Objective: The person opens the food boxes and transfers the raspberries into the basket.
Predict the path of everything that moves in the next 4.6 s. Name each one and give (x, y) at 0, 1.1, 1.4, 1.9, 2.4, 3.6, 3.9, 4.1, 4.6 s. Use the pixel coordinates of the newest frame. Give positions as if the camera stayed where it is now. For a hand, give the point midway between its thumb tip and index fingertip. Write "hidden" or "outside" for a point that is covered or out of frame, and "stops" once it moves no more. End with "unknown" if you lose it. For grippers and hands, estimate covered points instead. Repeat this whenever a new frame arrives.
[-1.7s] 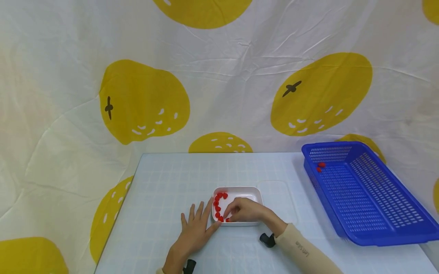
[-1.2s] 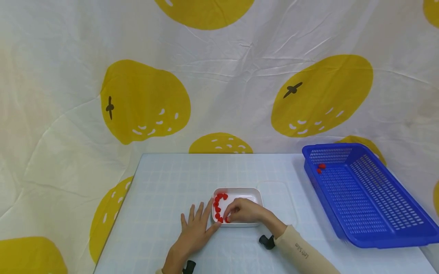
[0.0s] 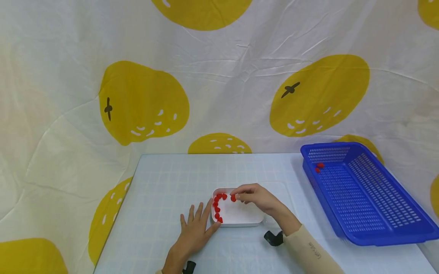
red raspberry: (233, 198) (288, 164) (311, 155) (325, 157) (320, 164) hidden hidden hidden hidden
right hand: (233, 197) (290, 164) (314, 156) (329, 157) (322, 163) (282, 163) (259, 176) (246, 185) (228, 201)

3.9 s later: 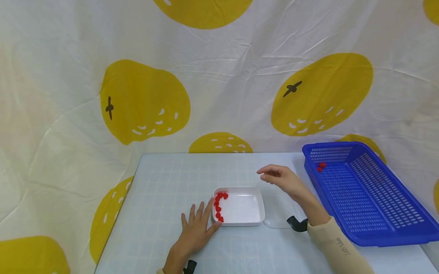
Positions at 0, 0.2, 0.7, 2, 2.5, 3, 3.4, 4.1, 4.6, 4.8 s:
red raspberry: (221, 219) (221, 219) (221, 219) hidden hidden (222, 217) (222, 214) (225, 201) (236, 191) (244, 186)
right hand: (260, 176) (247, 185) (229, 201) (219, 222) (221, 221) (222, 216) (222, 212) (226, 200) (237, 191) (245, 186)

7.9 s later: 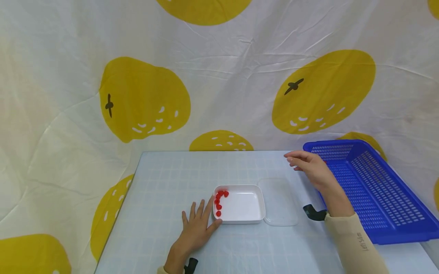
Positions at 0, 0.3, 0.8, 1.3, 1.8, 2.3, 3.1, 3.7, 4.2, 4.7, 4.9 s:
red raspberry: (218, 214) (218, 214) (218, 214) (218, 214) (218, 214) (219, 214) (220, 206) (231, 196) (247, 185) (265, 173) (277, 165)
right hand: (288, 159) (268, 166) (239, 181) (222, 200) (217, 215) (216, 217) (220, 207) (230, 196) (248, 185) (266, 174) (278, 166)

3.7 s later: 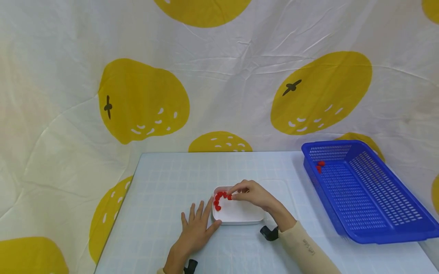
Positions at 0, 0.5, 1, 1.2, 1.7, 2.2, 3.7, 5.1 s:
red raspberry: (230, 196) (246, 185) (264, 174) (275, 166) (310, 152) (324, 158) (325, 179) (325, 179)
right hand: (230, 197) (247, 186) (265, 174) (277, 166) (314, 151) (326, 157) (268, 164) (220, 204)

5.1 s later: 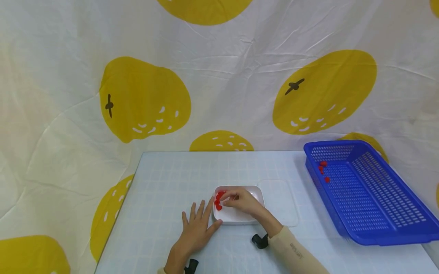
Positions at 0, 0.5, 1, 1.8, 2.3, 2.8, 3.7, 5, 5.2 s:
red raspberry: (217, 202) (217, 202) (217, 204) (222, 205) (230, 197) (243, 186) (291, 167) (322, 164) hidden
right hand: (221, 204) (219, 209) (219, 210) (224, 206) (231, 198) (245, 189) (295, 169) (326, 164) (329, 156)

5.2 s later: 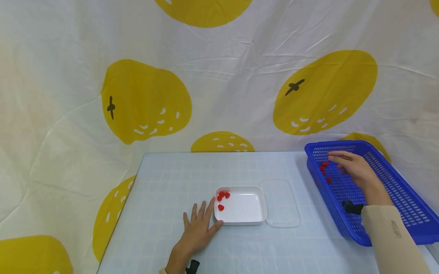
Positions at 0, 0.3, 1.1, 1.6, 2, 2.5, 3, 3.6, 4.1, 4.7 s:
right hand: (330, 157) (317, 152) (258, 174) (232, 192) (226, 198) (221, 204) (219, 208) (220, 209) (221, 208) (222, 205)

